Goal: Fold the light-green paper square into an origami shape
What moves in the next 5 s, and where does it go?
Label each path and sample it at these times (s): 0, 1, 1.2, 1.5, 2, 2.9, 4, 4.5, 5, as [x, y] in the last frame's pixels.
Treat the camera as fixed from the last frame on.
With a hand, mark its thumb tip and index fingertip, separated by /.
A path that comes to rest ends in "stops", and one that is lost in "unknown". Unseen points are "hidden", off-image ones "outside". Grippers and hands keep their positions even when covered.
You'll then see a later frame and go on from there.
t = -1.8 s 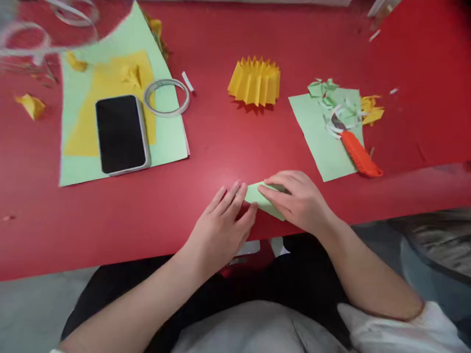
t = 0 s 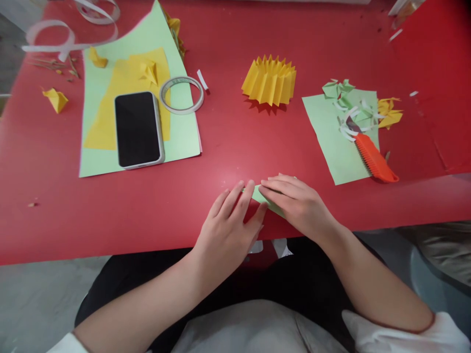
folded light-green origami paper: [265, 199] [267, 203] [264, 200] [263, 199] [277, 200] [280, 200] [285, 198] [282, 200] [288, 199]
left hand: [259, 225]/[265, 204] [259, 224]/[265, 203] [257, 227]/[263, 205] [252, 227]/[256, 204] [275, 240]/[266, 196] [284, 243]/[270, 194] [285, 243]/[279, 197] [284, 242]/[281, 196] [288, 252]/[280, 196]
right hand: [273, 198]/[258, 190] [274, 199]/[258, 193] [274, 199]/[258, 193] [275, 198]/[258, 192] [283, 191]/[268, 189] [289, 187]/[271, 186] [299, 184]/[288, 174] [288, 193]/[275, 183] [307, 185]/[299, 176]

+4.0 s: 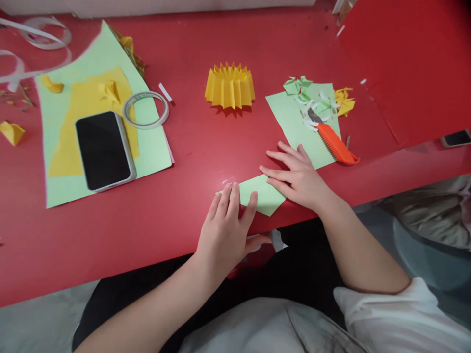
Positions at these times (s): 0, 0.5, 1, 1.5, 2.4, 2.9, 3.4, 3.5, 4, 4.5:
folded light-green origami paper: [261, 194] [258, 197] [263, 195] [260, 195] [259, 200] [246, 196] [241, 195] [248, 195] [248, 193] [257, 192]
left hand: [267, 237]/[255, 194] [266, 236]/[256, 193] [270, 245]/[256, 193] [269, 245]/[259, 193] [268, 240]/[258, 191] [264, 239]/[251, 194] [247, 220]/[232, 182] [247, 208]/[243, 185] [247, 208]/[247, 190] [263, 208]/[245, 181]
right hand: [271, 179]/[261, 171] [262, 189]/[250, 182] [277, 179]/[269, 172] [269, 191]/[259, 181] [267, 193]/[250, 182] [258, 196]/[245, 180] [251, 201]/[243, 181] [250, 200]/[244, 180] [250, 200]/[245, 180] [259, 203]/[257, 174]

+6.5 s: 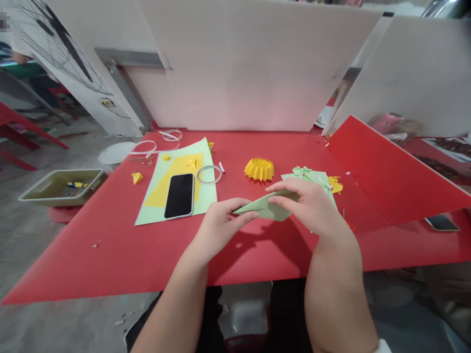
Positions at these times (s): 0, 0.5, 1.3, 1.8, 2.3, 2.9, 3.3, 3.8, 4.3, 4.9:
folded light-green origami paper: [268, 206] [261, 206] [262, 206] [273, 204] [266, 193] [261, 180] [258, 181] [254, 179] [269, 176] [238, 183]
left hand: [257, 213]/[256, 213] [256, 209]/[259, 206] [251, 208]/[256, 201] [242, 203]/[245, 208] [245, 199]/[245, 204] [246, 199]/[241, 182] [237, 193]/[238, 184] [236, 193]/[207, 171] [250, 205]/[238, 176] [216, 188]/[235, 184]
right hand: [272, 197]/[267, 190] [268, 202]/[265, 208] [267, 201]/[263, 207] [293, 185]/[291, 190] [299, 167]/[296, 167] [263, 178]/[260, 175] [268, 175]/[263, 174] [235, 187]/[236, 186] [256, 177]/[254, 174] [230, 199]/[229, 186]

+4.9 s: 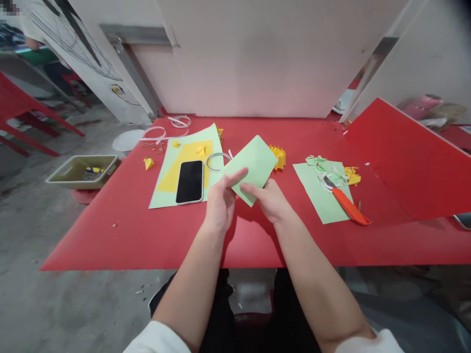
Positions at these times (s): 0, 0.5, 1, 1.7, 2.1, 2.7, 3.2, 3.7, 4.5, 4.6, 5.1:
folded light-green origami paper: [250, 169] [237, 166] [250, 146] [242, 166] [259, 186] [262, 179] [262, 179] [266, 185] [267, 182] [266, 181] [270, 184]
left hand: [227, 173]/[247, 170] [212, 169]/[225, 159] [200, 170]/[211, 156] [238, 178]/[232, 157] [247, 182]/[269, 190] [256, 189]/[252, 167] [255, 189]/[247, 161] [258, 197]/[257, 169] [253, 198]/[262, 178] [253, 197]/[259, 175] [256, 197]/[263, 184]
right hand: [242, 185]/[240, 173] [240, 196]/[238, 192] [261, 178]/[265, 160] [252, 185]/[248, 185] [273, 174]/[271, 176] [277, 172]/[274, 155] [279, 169]/[274, 164] [274, 183]/[275, 182] [272, 174]/[267, 184] [273, 171]/[269, 182] [276, 167]/[276, 182]

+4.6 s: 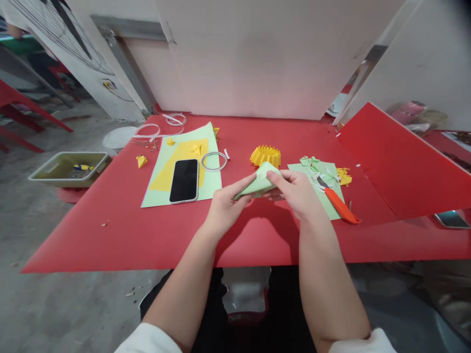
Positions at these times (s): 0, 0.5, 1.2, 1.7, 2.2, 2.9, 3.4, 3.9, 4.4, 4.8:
folded light-green origami paper: [261, 180] [265, 184] [268, 201] [266, 204] [266, 193] [265, 191] [268, 194] [262, 188] [262, 168] [250, 151]
left hand: [248, 196]/[254, 175] [251, 196]/[258, 183] [256, 198]/[253, 179] [256, 200]/[258, 190] [255, 195]/[257, 180] [245, 197]/[251, 170] [247, 201]/[260, 183] [256, 195]/[258, 176] [241, 181]/[246, 174] [235, 180]/[234, 174]
right hand: [268, 170]/[264, 181] [271, 167]/[271, 182] [268, 193]/[260, 180] [272, 196]/[260, 189] [282, 186]/[267, 183] [281, 187]/[269, 183] [283, 187]/[269, 184] [275, 184]/[260, 182] [272, 181]/[252, 175] [256, 174]/[255, 155]

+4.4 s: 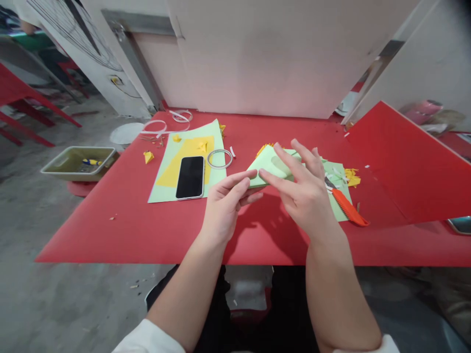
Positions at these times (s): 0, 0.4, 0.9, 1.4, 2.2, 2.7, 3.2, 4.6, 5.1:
folded light-green origami paper: [271, 166] [260, 149] [264, 153] [272, 156] [293, 156] [292, 156] [273, 162] [248, 159] [257, 165]
left hand: [249, 179]/[255, 172] [243, 178]/[242, 172] [257, 182]/[243, 163] [264, 185]/[243, 159] [270, 191]/[257, 164] [269, 193]/[254, 164] [269, 189]/[253, 166] [254, 182]/[253, 183] [261, 189]/[260, 189]
right hand: [281, 179]/[261, 173] [265, 172]/[263, 153] [267, 169]/[264, 168] [271, 169]/[268, 166] [283, 162]/[283, 158] [283, 162]/[281, 159] [266, 170]/[264, 170] [287, 163]/[278, 165] [278, 167]/[281, 168]

